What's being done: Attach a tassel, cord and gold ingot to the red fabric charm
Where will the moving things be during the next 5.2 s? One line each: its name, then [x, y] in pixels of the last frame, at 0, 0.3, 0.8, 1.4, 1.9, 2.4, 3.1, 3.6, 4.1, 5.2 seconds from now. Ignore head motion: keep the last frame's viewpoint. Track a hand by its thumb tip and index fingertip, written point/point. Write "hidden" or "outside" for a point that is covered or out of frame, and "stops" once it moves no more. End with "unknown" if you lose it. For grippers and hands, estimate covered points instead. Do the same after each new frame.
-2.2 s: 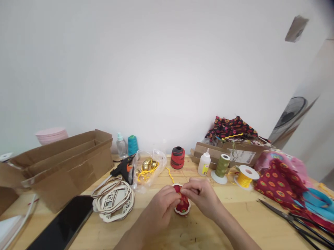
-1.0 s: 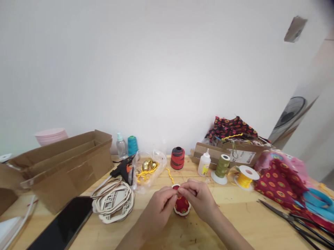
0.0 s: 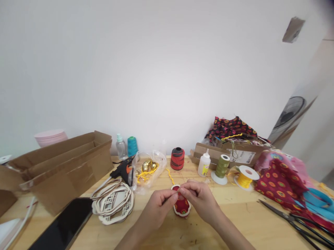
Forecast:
small red cord loop: [178, 192] [179, 191] [179, 192] [179, 192] [178, 190] [178, 187] [175, 184] [175, 184] [177, 185] [177, 189]
left hand: [180, 193]/[184, 205] [179, 194]/[180, 210] [180, 193]/[183, 208] [178, 193]/[180, 207] [177, 192]/[181, 203] [177, 190]/[180, 201] [173, 189]/[179, 193] [170, 195]/[176, 192] [172, 195]/[178, 190] [176, 190]/[183, 186]
right hand: [180, 188]/[178, 197] [183, 185]/[178, 194] [188, 181]/[180, 183] [188, 183]/[182, 178] [193, 177]/[185, 176] [193, 177]/[184, 177] [188, 189]/[180, 183] [185, 201]/[183, 202] [183, 196]/[179, 192] [182, 199]/[177, 202]

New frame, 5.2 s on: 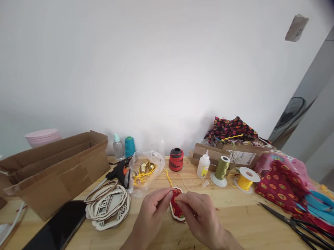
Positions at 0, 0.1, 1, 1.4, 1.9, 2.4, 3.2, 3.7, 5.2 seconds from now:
left hand: [173, 193]/[181, 190] [173, 193]/[181, 190] [176, 198]/[183, 196] [171, 193]/[177, 191] [173, 199]/[178, 197] [174, 201]/[179, 193] [174, 195]/[180, 190] [175, 201]/[181, 196] [176, 191]/[178, 197]
right hand: [180, 204]/[175, 207] [181, 202]/[176, 205] [182, 200]/[175, 199] [180, 200]/[176, 198] [179, 198]/[176, 199] [179, 196]/[175, 200] [178, 193]/[174, 199] [180, 197]/[178, 204] [178, 193]/[177, 199]

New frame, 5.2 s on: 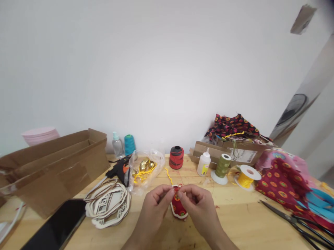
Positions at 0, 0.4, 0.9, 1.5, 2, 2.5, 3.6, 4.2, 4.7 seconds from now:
small red cord loop: [177, 188] [178, 191] [175, 193] [176, 190] [176, 190] [168, 182] stops
black scissors: [300, 224] [300, 224] [300, 224] [300, 224] [300, 224] [300, 224] [306, 239] [204, 226] [198, 204]
left hand: [176, 190]/[178, 195] [175, 192]/[178, 202] [177, 192]/[182, 196] [176, 192]/[179, 191] [174, 190]/[177, 198] [165, 184]/[168, 187] [162, 184]/[166, 183] stops
right hand: [178, 191]/[177, 197] [178, 189]/[178, 194] [181, 198]/[178, 204] [176, 198]/[173, 204] [178, 203]/[176, 215] [260, 192]/[253, 192] [295, 233]/[273, 202] [208, 246]/[199, 208] [197, 221]/[197, 190]

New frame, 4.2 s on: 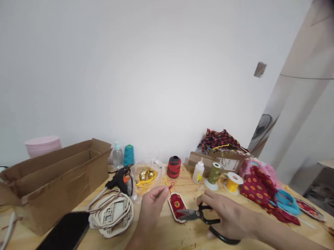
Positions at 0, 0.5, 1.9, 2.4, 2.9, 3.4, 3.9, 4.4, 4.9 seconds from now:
small red cord loop: [171, 186] [172, 187] [174, 189] [177, 191] [182, 201] [183, 199] [182, 198] [179, 197] [177, 196]
black scissors: [206, 218] [201, 202] hidden [232, 205] stops
left hand: [170, 188]/[172, 188] [171, 189]/[173, 188] [172, 189]/[174, 196] [175, 193]/[176, 201] [183, 198]/[182, 208] [182, 200]/[182, 211] [181, 196]/[177, 205] [179, 194]/[175, 203] [179, 195]/[177, 205]
right hand: [209, 236]/[200, 208] [200, 218]/[197, 193] unknown

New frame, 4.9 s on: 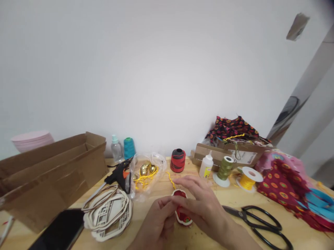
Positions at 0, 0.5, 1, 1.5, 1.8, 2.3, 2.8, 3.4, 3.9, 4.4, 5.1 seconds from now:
small red cord loop: [177, 200] [181, 203] [179, 197] [181, 199] [183, 199] [185, 199] [185, 199] [185, 199] [185, 199] [184, 201] [185, 202]
left hand: [180, 198]/[178, 210] [182, 202]/[182, 212] [178, 197]/[177, 209] [178, 200]/[178, 210] [180, 200]/[181, 212] [183, 200]/[185, 211] [183, 200]/[186, 210] [184, 200]/[189, 208] [181, 198]/[184, 211] [184, 200]/[185, 214] [184, 201]/[185, 214]
right hand: [183, 205]/[172, 199] [180, 212]/[177, 216] [192, 223]/[197, 223] [187, 202]/[180, 206] [188, 203]/[181, 205] [189, 203]/[185, 206] [190, 202]/[185, 202] [190, 202]/[186, 205] [191, 202]/[187, 205] [189, 201]/[186, 202] [187, 203]/[186, 203]

